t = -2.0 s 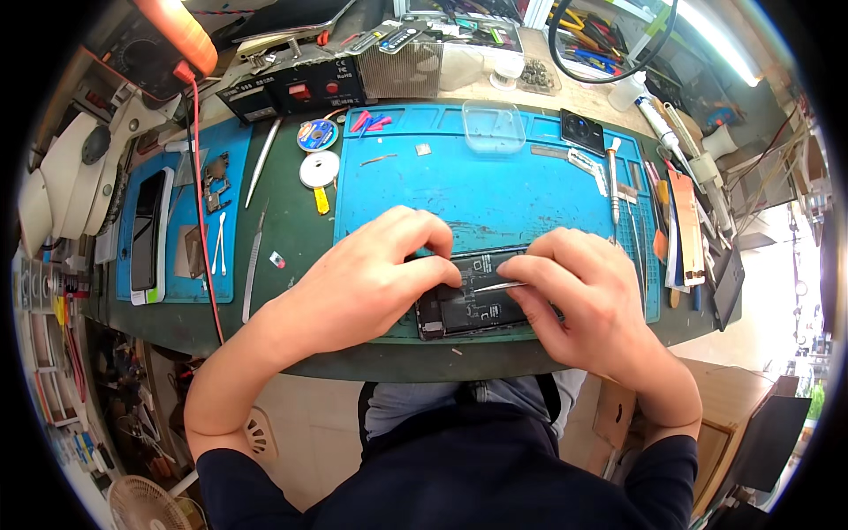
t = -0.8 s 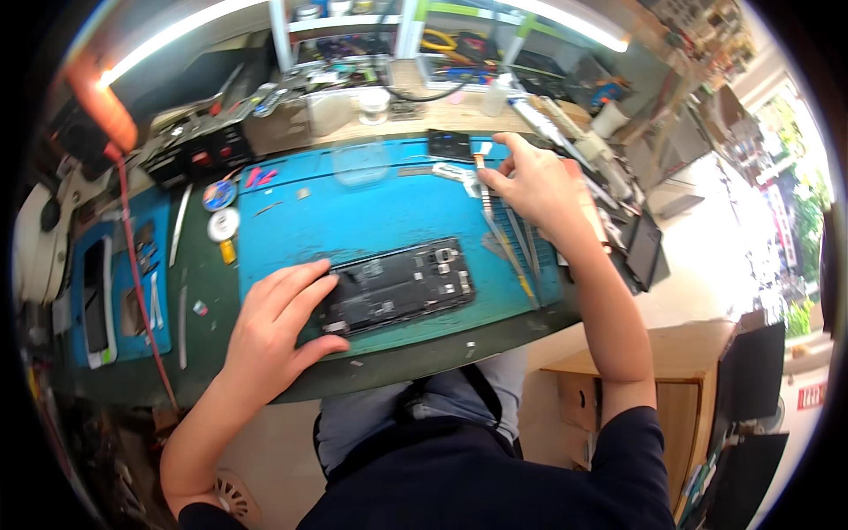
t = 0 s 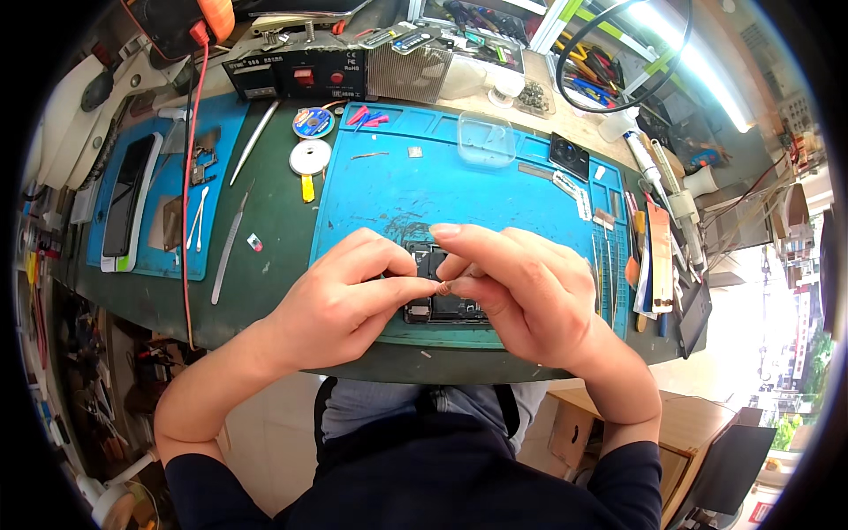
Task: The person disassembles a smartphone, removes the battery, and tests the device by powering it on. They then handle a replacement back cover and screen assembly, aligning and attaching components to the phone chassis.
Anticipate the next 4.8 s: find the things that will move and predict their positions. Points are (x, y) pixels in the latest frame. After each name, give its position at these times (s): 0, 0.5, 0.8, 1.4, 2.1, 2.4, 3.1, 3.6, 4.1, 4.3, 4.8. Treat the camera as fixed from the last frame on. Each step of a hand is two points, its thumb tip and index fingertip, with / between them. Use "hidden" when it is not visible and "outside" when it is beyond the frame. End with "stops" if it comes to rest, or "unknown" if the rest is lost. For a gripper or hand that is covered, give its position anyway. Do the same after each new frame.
black smartphone with back removed: (464, 289) (464, 289) (464, 289) (464, 289) (464, 289) (464, 289) (464, 289) (464, 289) (484, 282) stops
metal tweezers with yellow grip: (598, 272) (598, 272) (598, 272) (598, 272) (598, 272) (598, 272) (598, 272) (618, 283) (480, 297) (471, 293) (472, 294)
silver precision screwdriver: (450, 276) (448, 276) (447, 276) (445, 276) (447, 280) (456, 284) (587, 222) stops
left hand: (401, 299)/(429, 288) (400, 297)/(426, 270) (433, 304)/(454, 205) (443, 301)/(477, 203) (443, 301)/(460, 217) (435, 310)/(431, 272) (475, 124)/(486, 110) (392, 235)/(414, 216) (400, 300)/(423, 286) stops
right hand: (454, 276)/(437, 227) (442, 312)/(413, 256) (449, 282)/(412, 230) (458, 272)/(414, 210) (450, 281)/(416, 204) (462, 273)/(451, 193) (584, 214)/(595, 192) (626, 280)/(628, 261) (493, 303)/(495, 291) (488, 301)/(492, 290) (482, 301)/(488, 288)

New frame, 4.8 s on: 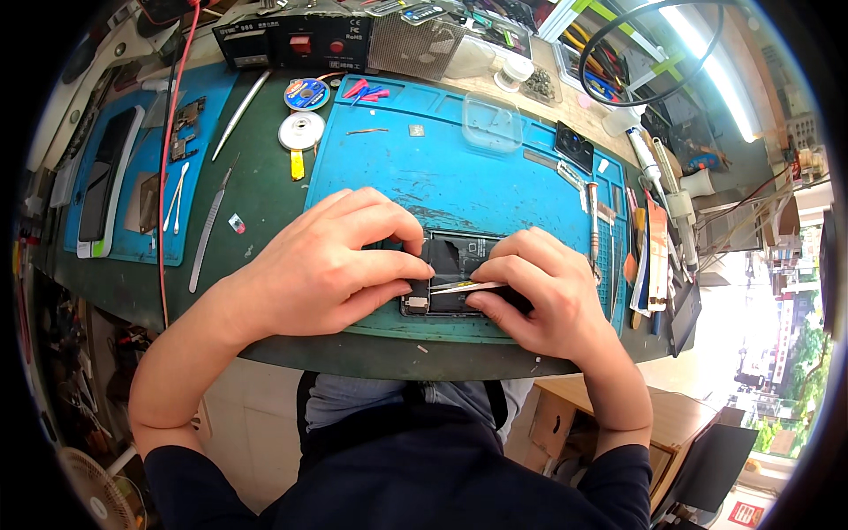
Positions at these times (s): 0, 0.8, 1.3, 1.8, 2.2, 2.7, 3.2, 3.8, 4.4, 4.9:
metal tweezers with yellow grip: (477, 286) (484, 283) (468, 300) (459, 301) (470, 292) (488, 287) (495, 274) (500, 267) (533, 254) (554, 247)
black speaker module with film flap: (421, 269) (421, 269) (421, 269) (421, 269) (421, 269) (425, 266) (433, 279) (438, 279) (461, 269) (452, 210)
left hand: (393, 290)/(420, 276) (391, 291)/(416, 282) (387, 289)/(418, 283) (387, 291)/(419, 284) (397, 310)/(408, 277) (401, 305)/(406, 301) (417, 337)/(423, 323) (422, 339)/(430, 323) (422, 286)/(453, 267) (447, 183)/(455, 149)
right hand: (481, 291)/(489, 279) (485, 285)/(496, 274) (461, 300)/(483, 292) (463, 305)/(477, 292) (455, 300)/(479, 289) (462, 295)/(485, 285) (469, 282)/(491, 274) (475, 274)/(493, 268) (487, 259)/(506, 245) (509, 231)/(521, 193)

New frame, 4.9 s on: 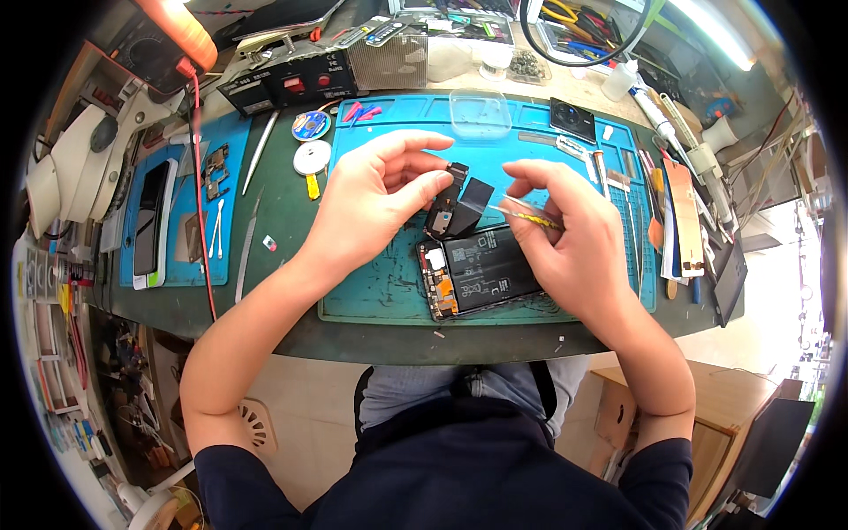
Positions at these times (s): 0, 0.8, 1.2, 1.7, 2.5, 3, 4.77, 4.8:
black smartphone with back removed: (497, 269) (497, 269) (497, 269) (497, 269) (497, 269) (497, 269) (513, 257) (514, 255)
metal tweezers with yellow grip: (530, 217) (500, 207) (510, 215) (516, 221) (503, 243) (531, 196) (609, 159) (615, 161)
black speaker module with film flap: (453, 203) (471, 215) (473, 226) (475, 229) (470, 233) (498, 190) (565, 138) (570, 139)
left hand: (444, 180)/(448, 147) (430, 242)/(425, 232) (437, 238)/(422, 231) (438, 236)/(424, 231) (432, 237)/(421, 233) (429, 242)/(428, 233) (488, 288)/(492, 206) (492, 301)/(494, 214)
right hand: (510, 214)/(513, 174) (486, 213)/(493, 189) (492, 221)/(506, 200) (498, 222)/(512, 214) (496, 243)/(503, 227) (519, 196)/(531, 184) (598, 160)/(602, 162) (603, 163)/(607, 165)

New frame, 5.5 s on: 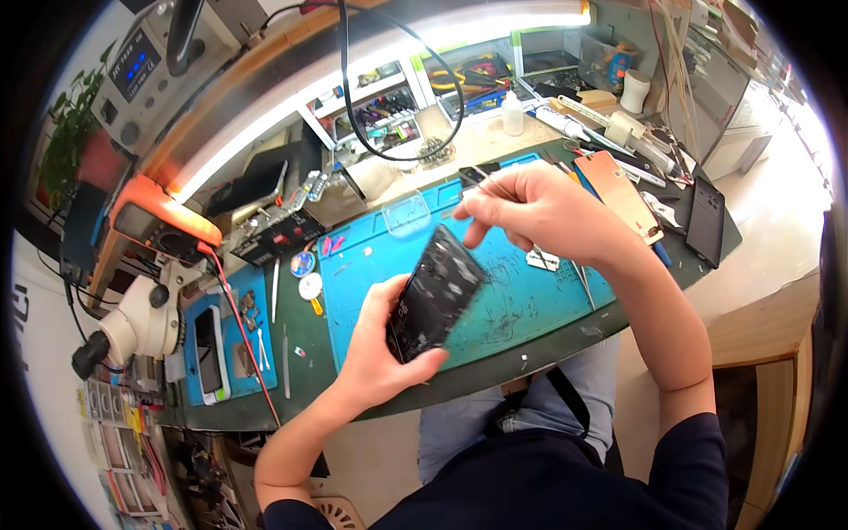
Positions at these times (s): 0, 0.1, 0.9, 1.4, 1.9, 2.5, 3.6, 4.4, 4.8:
black smartphone with back removed: (432, 297) (384, 289) (353, 271) (352, 276) (347, 275) (349, 283) (359, 284) (358, 277) (359, 274)
metal tweezers with yellow grip: (490, 189) (466, 174) (426, 249) (426, 259) (434, 226) (456, 232) (468, 244) stops
left hand: (446, 353)/(413, 273) (367, 327)/(404, 263) (299, 285)/(392, 259) (292, 293)/(389, 259) (295, 298)/(392, 263) (291, 313)/(400, 272) (303, 309)/(402, 272) (306, 295)/(397, 262) (315, 292)/(388, 255)
right hand: (468, 207)/(468, 225) (447, 186)/(448, 203) (412, 257)/(405, 261) (413, 271)/(399, 262) (463, 245)/(453, 232) (460, 250)/(468, 233) (432, 283)/(421, 277) (422, 278)/(404, 236) (405, 357)/(365, 267)

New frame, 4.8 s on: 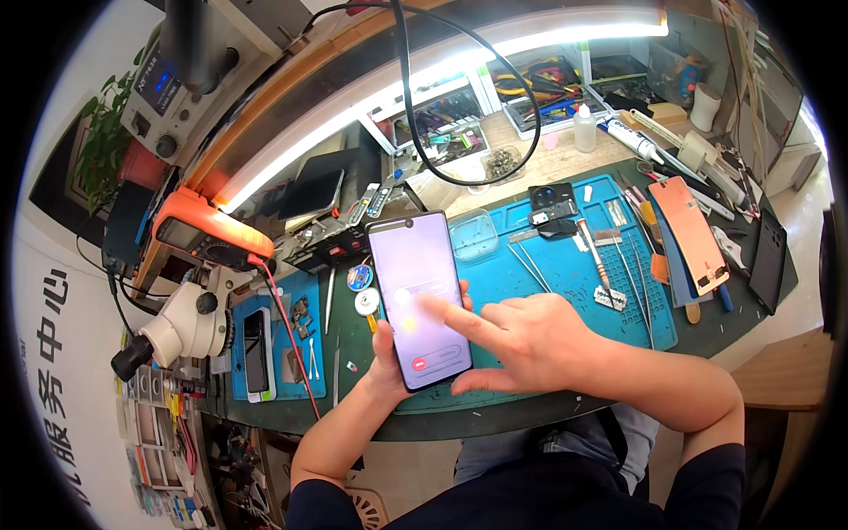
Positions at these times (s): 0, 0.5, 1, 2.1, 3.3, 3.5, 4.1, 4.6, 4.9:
black smartphone with back removed: (420, 301) (415, 300) (415, 300) (462, 372) (444, 370) stops
left hand: (372, 322)/(451, 277) (372, 326)/(446, 279) (412, 332)/(437, 268) (473, 381)/(466, 351) (483, 421)/(477, 392) stops
right hand: (460, 388)/(427, 298) (462, 377)/(434, 286) (451, 368)/(441, 289) (559, 341)/(556, 324) (529, 393)/(523, 386) (527, 392)/(525, 385) (524, 388)/(522, 382) (526, 399)/(531, 383) (533, 391)/(540, 378)

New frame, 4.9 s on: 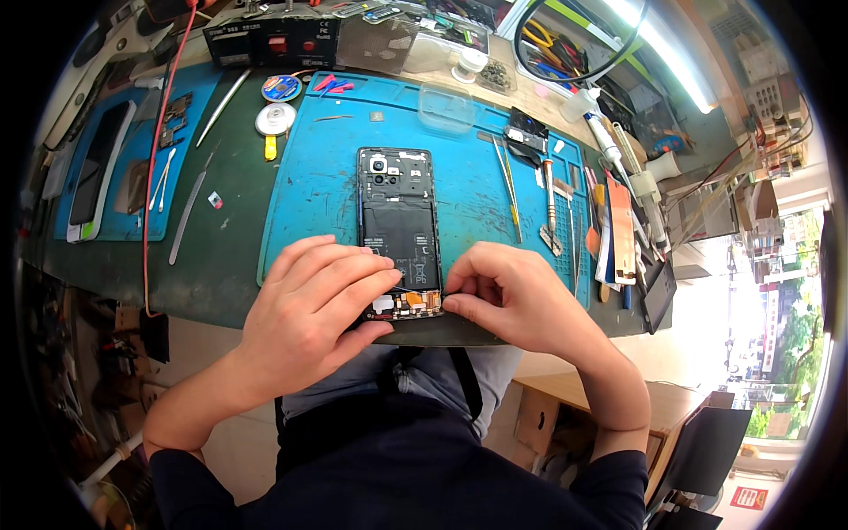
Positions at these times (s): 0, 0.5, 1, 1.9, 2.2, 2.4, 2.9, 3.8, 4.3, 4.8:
black smartphone with back removed: (399, 231) (417, 219) (450, 217) (451, 238) (451, 238) (451, 238) (451, 238) (451, 238) (432, 220) (434, 214)
replacement screen with copper backing: (620, 228) (620, 228) (615, 234) (703, 252) (638, 260) (600, 240) (571, 155) (471, 228) stops
left hand: (372, 327)/(391, 277) (410, 337)/(446, 303) (413, 310)/(459, 274) (480, 326)/(503, 262) (563, 359)/(580, 291) (534, 346)/(542, 277) (479, 253)/(489, 226) (388, 332)/(412, 302) (386, 337)/(418, 312) (388, 327)/(413, 310)
right hand: (451, 305)/(462, 292) (453, 312)/(454, 300) (627, 226)/(645, 219) (699, 286)/(690, 235) (636, 285)/(625, 220) (606, 264)/(604, 210) (543, 256)/(632, 175) (481, 271)/(477, 222) (480, 276)/(478, 226) (482, 276)/(479, 228)

